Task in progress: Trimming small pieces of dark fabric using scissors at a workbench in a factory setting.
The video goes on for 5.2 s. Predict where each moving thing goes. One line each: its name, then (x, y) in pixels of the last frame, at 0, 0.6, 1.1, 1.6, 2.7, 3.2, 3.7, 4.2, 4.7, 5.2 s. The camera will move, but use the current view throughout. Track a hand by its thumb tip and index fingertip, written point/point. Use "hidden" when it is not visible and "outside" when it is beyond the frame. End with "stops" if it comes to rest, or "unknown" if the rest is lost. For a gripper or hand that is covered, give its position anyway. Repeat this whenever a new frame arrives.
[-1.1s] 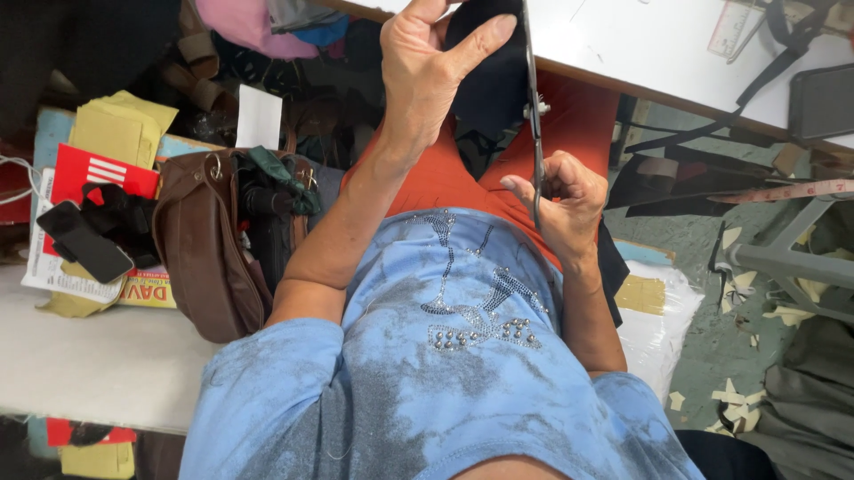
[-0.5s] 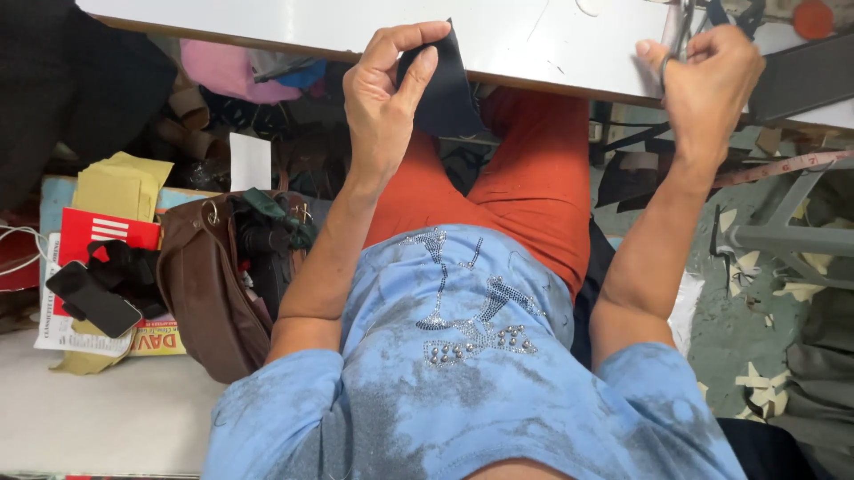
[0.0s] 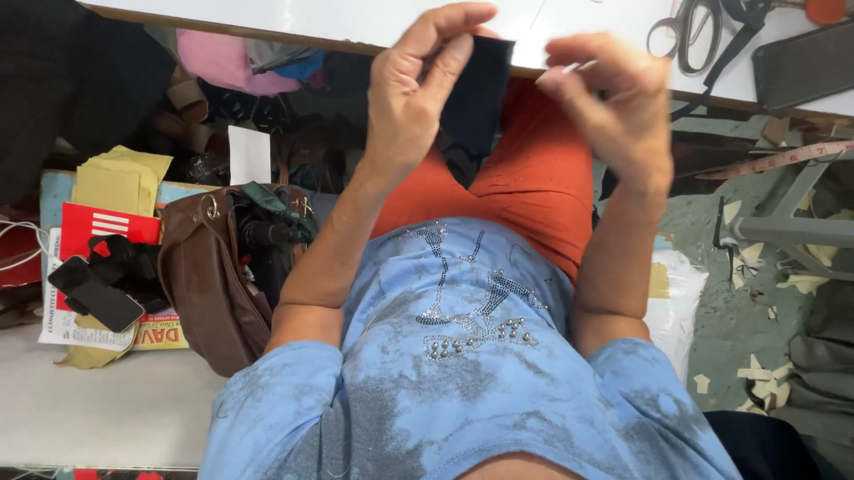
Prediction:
small dark fabric piece: (475, 99) (494, 104) (557, 50) (561, 74) (534, 102) (529, 104) (534, 100) (539, 105) (520, 120) (533, 111)
left hand: (467, 38)/(489, 12) (494, 37)/(523, 22) (536, 92)/(546, 43) (531, 79)/(549, 66) (527, 46)/(495, 69) (521, 52)/(521, 64) (550, 74)/(521, 59) (547, 75)/(530, 78) (533, 82)/(520, 84) (529, 82)/(545, 65)
right hand: (545, 73)/(550, 50) (505, 117)/(495, 101) (541, 63)/(549, 81) (548, 64)/(571, 49) (540, 85)/(551, 89) (557, 71)/(544, 67) (574, 59)/(560, 40) (585, 60)/(569, 43) (545, 89)/(538, 75) (557, 74)/(560, 75)

